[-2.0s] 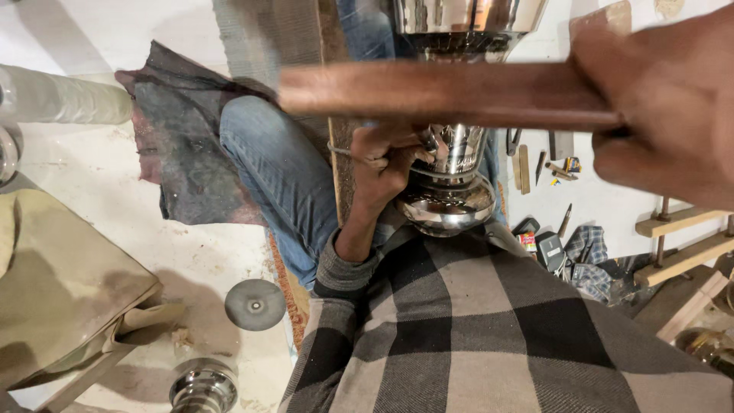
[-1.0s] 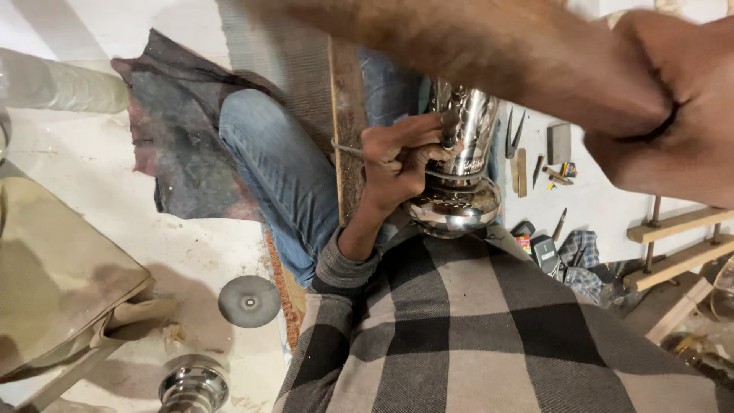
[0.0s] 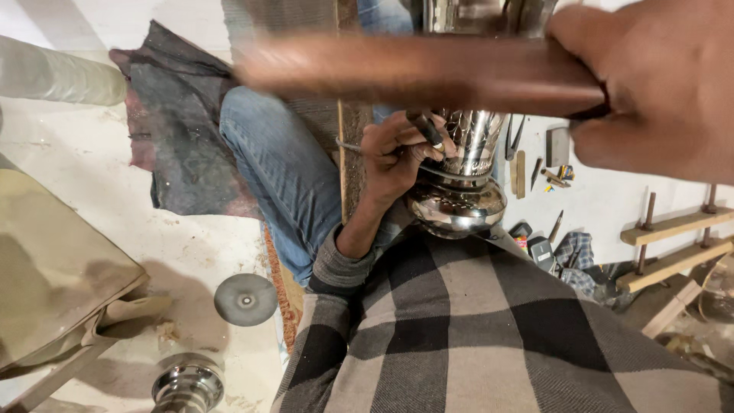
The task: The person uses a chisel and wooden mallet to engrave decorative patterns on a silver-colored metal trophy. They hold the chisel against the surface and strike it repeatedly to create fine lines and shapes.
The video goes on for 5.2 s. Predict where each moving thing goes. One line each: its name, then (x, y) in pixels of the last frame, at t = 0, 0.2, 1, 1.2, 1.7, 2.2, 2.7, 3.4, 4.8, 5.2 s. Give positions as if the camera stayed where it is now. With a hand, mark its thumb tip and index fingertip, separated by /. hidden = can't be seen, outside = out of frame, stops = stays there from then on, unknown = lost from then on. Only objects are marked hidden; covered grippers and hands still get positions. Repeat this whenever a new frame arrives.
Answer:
wooden mallet stick: (442, 75) (434, 77) (433, 85) (442, 84) (450, 107) (486, 86) (619, 59) (554, 202) (565, 244) (568, 250)
small dark metal chisel: (427, 130) (429, 129) (432, 134) (433, 135) (441, 143) (442, 130) (407, 101) (518, 180) (510, 202) (507, 202)
left hand: (433, 137)/(436, 122) (436, 133)/(439, 121) (434, 134)/(438, 128) (437, 137)/(440, 135) (435, 133)/(443, 133) (443, 131)/(449, 125) (429, 126)/(418, 85) (494, 133)/(539, 160) (485, 162)/(524, 183) (481, 170)/(517, 185)
right hand: (585, 130)/(569, 74) (585, 130)/(575, 71) (575, 132)/(570, 79) (578, 136)/(571, 77) (590, 141)/(580, 79) (615, 128)/(601, 70) (539, 138)/(551, 112) (506, 225)/(514, 223) (550, 218)/(549, 232) (548, 226)/(551, 242)

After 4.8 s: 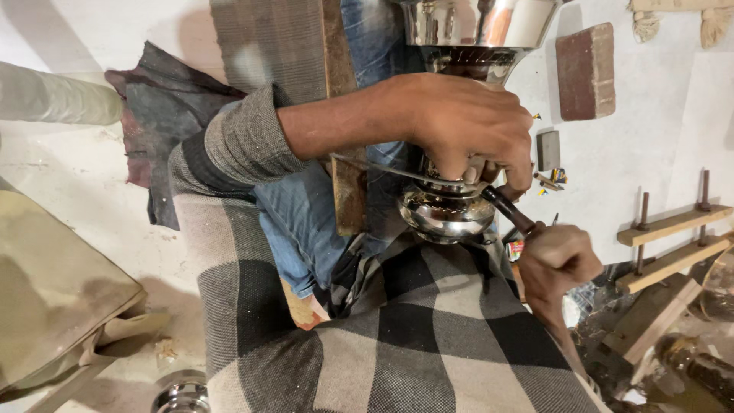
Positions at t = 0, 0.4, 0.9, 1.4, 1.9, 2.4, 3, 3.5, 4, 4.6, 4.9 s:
wooden mallet stick: (562, 247) (565, 253) (624, 300) (593, 239) (643, 254) (695, 197) (683, 138) (617, 117) (630, 89) (547, 142) (505, 170)
small dark metal chisel: (503, 206) (499, 207) (501, 205) (504, 198) (508, 190) (500, 165) (486, 138) (469, 126) (503, 123) (553, 118) (499, 145)
left hand: (476, 168)/(516, 187) (473, 176)/(509, 190) (470, 171)/(498, 184) (476, 154)/(504, 178) (476, 143)/(514, 166) (466, 138)/(508, 148) (449, 133)/(491, 125) (445, 129)/(476, 119) (438, 135)/(452, 132) (492, 136)/(539, 107) (453, 134)/(500, 127)
right hand: (546, 221)/(546, 235) (544, 230)/(548, 245) (563, 234)/(563, 241) (576, 224)/(582, 242) (601, 219)/(621, 217) (641, 212)/(659, 200) (640, 168)/(653, 152) (629, 150)/(638, 133) (633, 142)/(639, 122) (486, 169)/(502, 158) (448, 197)/(463, 192)

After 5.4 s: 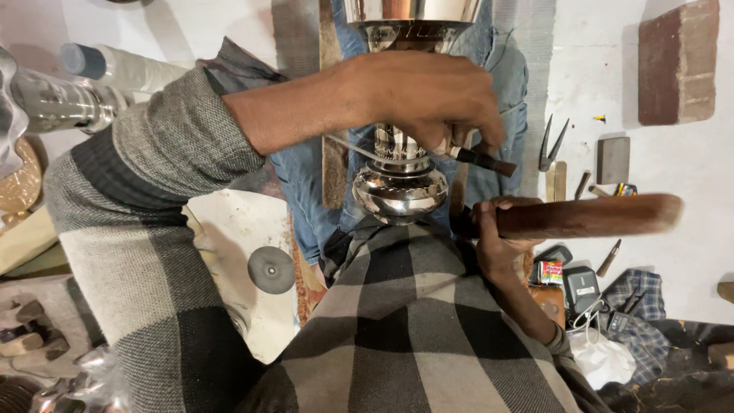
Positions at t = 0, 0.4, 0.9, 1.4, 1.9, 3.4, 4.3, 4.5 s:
wooden mallet stick: (568, 218) (582, 208) (517, 192) (555, 228) (523, 199) (558, 170) (664, 153) (539, 146)
small dark metal chisel: (478, 159) (476, 163) (471, 167) (465, 172) (466, 166) (472, 146) (460, 142) (465, 138)
left hand: (445, 140)/(478, 144) (443, 142)/(475, 154) (433, 141)/(469, 155) (435, 140)/(466, 161) (434, 142)/(465, 156) (417, 131)/(476, 133) (414, 131)/(459, 130) (407, 137)/(445, 117)
right hand: (486, 203)/(515, 202) (498, 203)/(515, 205) (474, 185)/(486, 193) (490, 176)/(502, 183) (488, 180)/(501, 193) (547, 196)/(558, 191) (566, 176)/(578, 177) (591, 196)/(605, 168)

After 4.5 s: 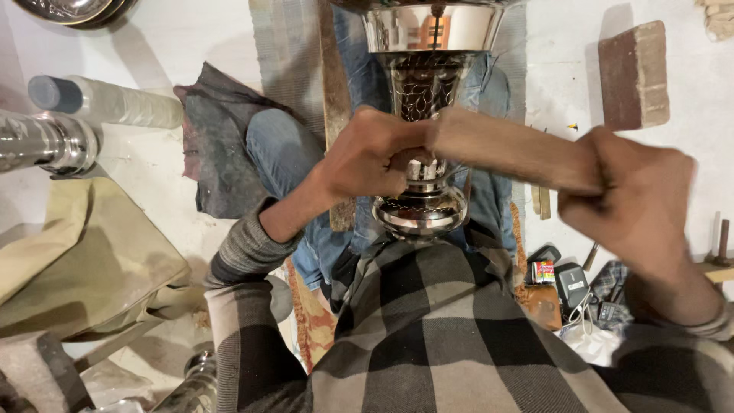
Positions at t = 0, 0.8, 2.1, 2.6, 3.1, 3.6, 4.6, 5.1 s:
wooden mallet stick: (528, 155) (499, 178) (521, 170) (551, 160) (544, 131) (519, 119) (572, 107) (491, 183)
small dark metal chisel: (462, 152) (472, 137) (474, 147) (478, 141) (476, 138) (477, 135) (465, 138) (386, 94)
left hand: (407, 154)/(446, 134) (444, 142)/(465, 119) (432, 140)/(446, 137) (441, 141)/(478, 124) (439, 143)/(476, 122) (432, 144)/(469, 123) (409, 155)/(457, 124) (409, 121)/(400, 84)
right hand: (580, 198)/(590, 172) (444, 229)/(456, 215) (454, 230)/(463, 222) (479, 214)/(496, 202) (493, 205)/(503, 198) (499, 210)/(503, 189) (520, 172)/(543, 175) (436, 194)/(446, 189)

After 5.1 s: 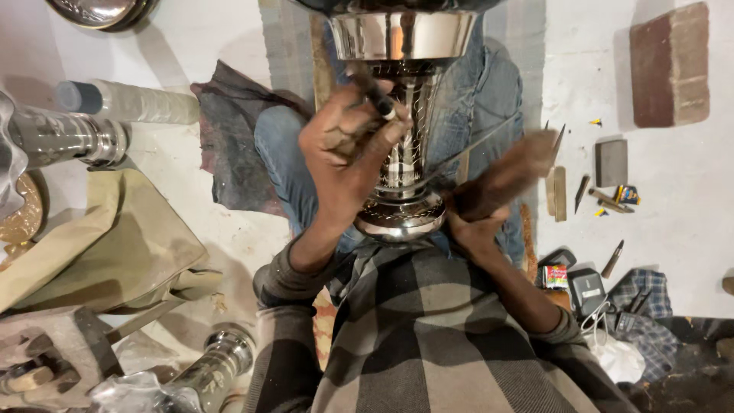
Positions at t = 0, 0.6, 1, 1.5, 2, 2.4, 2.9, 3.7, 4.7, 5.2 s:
wooden mallet stick: (502, 181) (512, 121) (467, 81) (407, 98) (351, 97) (351, 114) (330, 98) (283, 112) (307, 106) (330, 96)
small dark metal chisel: (375, 94) (348, 96) (349, 103) hidden hidden hidden hidden hidden hidden hidden
left hand: (400, 122)/(388, 85) (378, 100)/(358, 73) (373, 105)/(357, 81) (341, 125)/(339, 123) (331, 127)/(327, 145) (336, 132)/(326, 137) (329, 132)/(322, 158) (329, 129)/(319, 159) (326, 139)/(319, 158) (323, 134)/(320, 152)
right hand: (443, 191)/(455, 187) (475, 190)/(488, 193) (507, 163)/(522, 139) (541, 136)/(530, 76) (495, 120)/(488, 66) (466, 128)/(469, 65) (453, 95)/(452, 58) (455, 87)/(471, 73) (459, 108)/(468, 71) (473, 96)/(490, 61)

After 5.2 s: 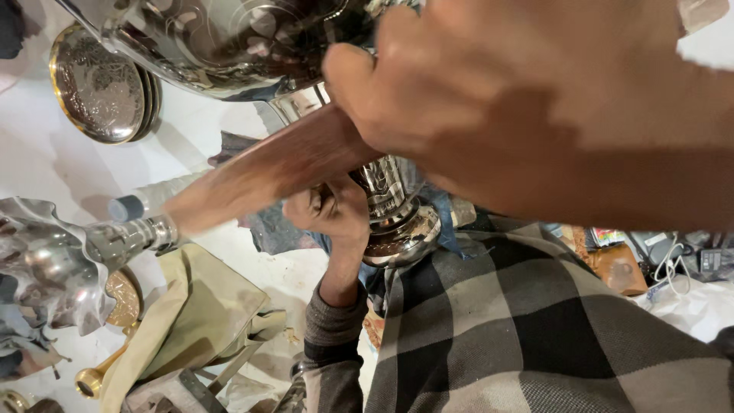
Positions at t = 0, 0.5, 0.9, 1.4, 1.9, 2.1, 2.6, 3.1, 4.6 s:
wooden mallet stick: (292, 161) (308, 163) (313, 164) (301, 165) (271, 190) (243, 215) (244, 210) (256, 219) (326, 158)
left hand: (322, 169)/(324, 187) (336, 172)/(327, 174) (326, 175)/(322, 190) (324, 176)/(319, 187) (325, 193)/(313, 184) (329, 188)/(307, 181) (328, 188)/(305, 182) (331, 184)/(305, 174) (341, 178)/(342, 196)
right hand: (424, 110)/(425, 77) (440, 132)/(438, 85) (426, 156)/(415, 105) (432, 105)/(441, 76) (444, 119)/(454, 96) (416, 157)/(403, 88) (445, 144)/(436, 88) (451, 161)/(438, 99) (477, 126)/(466, 78)

